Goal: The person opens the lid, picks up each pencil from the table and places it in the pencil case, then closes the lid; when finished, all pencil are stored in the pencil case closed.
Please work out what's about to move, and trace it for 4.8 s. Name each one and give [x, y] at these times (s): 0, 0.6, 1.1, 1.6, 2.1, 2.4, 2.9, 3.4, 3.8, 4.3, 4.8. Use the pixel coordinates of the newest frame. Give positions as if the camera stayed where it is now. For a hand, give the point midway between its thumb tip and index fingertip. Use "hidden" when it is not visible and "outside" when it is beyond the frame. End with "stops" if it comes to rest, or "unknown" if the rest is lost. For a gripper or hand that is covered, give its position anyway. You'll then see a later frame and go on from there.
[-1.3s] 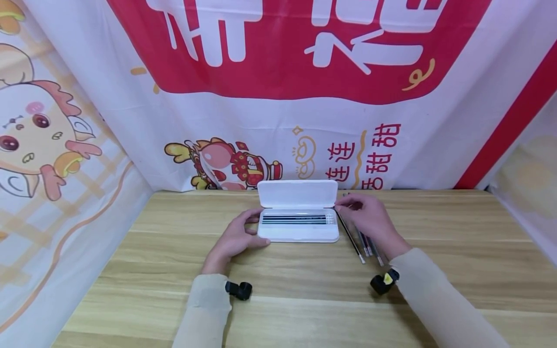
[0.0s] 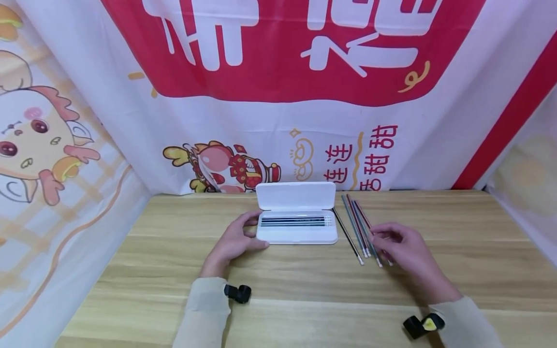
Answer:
red striped pencil: [372, 231] [372, 231] [372, 231] [372, 231] [372, 234] [373, 234] [374, 235] [376, 234] [376, 223] [372, 215] [362, 216]
right hand: [365, 232] [371, 240] [375, 245] [376, 246] [377, 248] [380, 250] [381, 253] [383, 251] [382, 242] [380, 234] [372, 236]

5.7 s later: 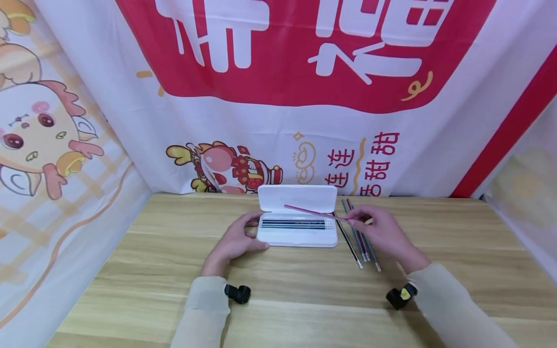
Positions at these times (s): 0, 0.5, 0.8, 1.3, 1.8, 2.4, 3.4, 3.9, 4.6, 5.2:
red striped pencil: [319, 214] [310, 216] [304, 218] [297, 217] stops
right hand: [343, 219] [330, 214] [326, 217] [318, 215] [319, 212] [324, 212] [347, 214] [351, 224] [367, 243] [371, 250]

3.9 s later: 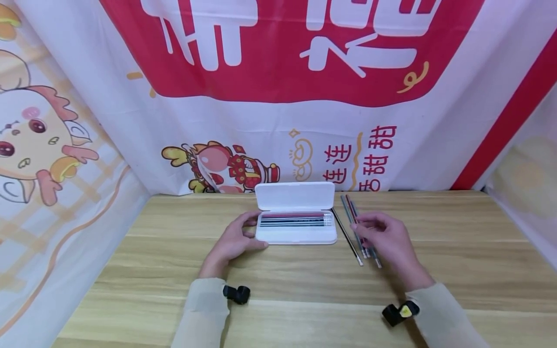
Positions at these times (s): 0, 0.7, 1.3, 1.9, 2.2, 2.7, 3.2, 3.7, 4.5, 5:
teal striped pencil: [366, 235] [366, 235] [366, 235] [367, 233] [370, 233] [372, 234] [371, 229] [373, 212] [362, 208] [333, 204]
right hand: [350, 221] [366, 239] [370, 247] [373, 249] [374, 251] [375, 254] [377, 250] [376, 235] [370, 230] [357, 222]

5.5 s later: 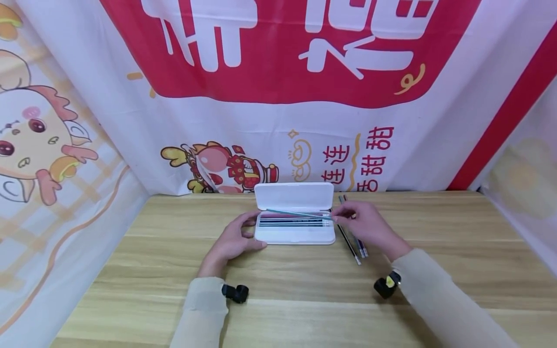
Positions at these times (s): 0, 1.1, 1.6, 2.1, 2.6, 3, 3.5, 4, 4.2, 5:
teal striped pencil: [299, 214] [292, 223] [291, 223] [291, 223] [291, 223] [291, 223] hidden hidden hidden hidden
right hand: [328, 217] [313, 223] [313, 223] [318, 215] [334, 215] [344, 223] [352, 231] [360, 236] [360, 237] [356, 241]

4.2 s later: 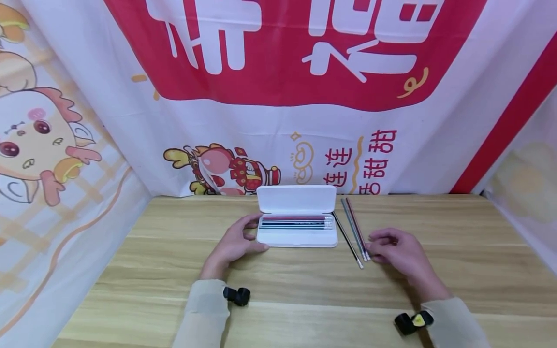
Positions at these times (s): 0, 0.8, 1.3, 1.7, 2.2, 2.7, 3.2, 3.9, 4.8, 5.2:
red striped pencil: [358, 229] [358, 229] [357, 229] [358, 230] [358, 231] [357, 231] [357, 227] [364, 211] [357, 204] [332, 207]
right hand: [363, 240] [358, 244] [358, 246] [359, 248] [359, 249] [360, 248] [360, 245] [369, 230] [362, 227] [349, 225]

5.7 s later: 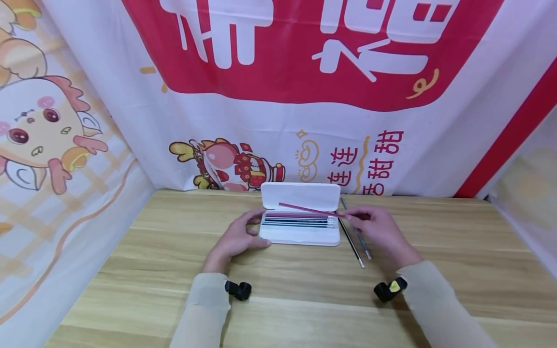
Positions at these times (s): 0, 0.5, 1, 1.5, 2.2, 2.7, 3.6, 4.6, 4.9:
red striped pencil: [313, 210] [303, 216] [299, 219] stops
right hand: [340, 215] [329, 217] [323, 218] [319, 221] [319, 221] [325, 210] [348, 220] [358, 235] [357, 236]

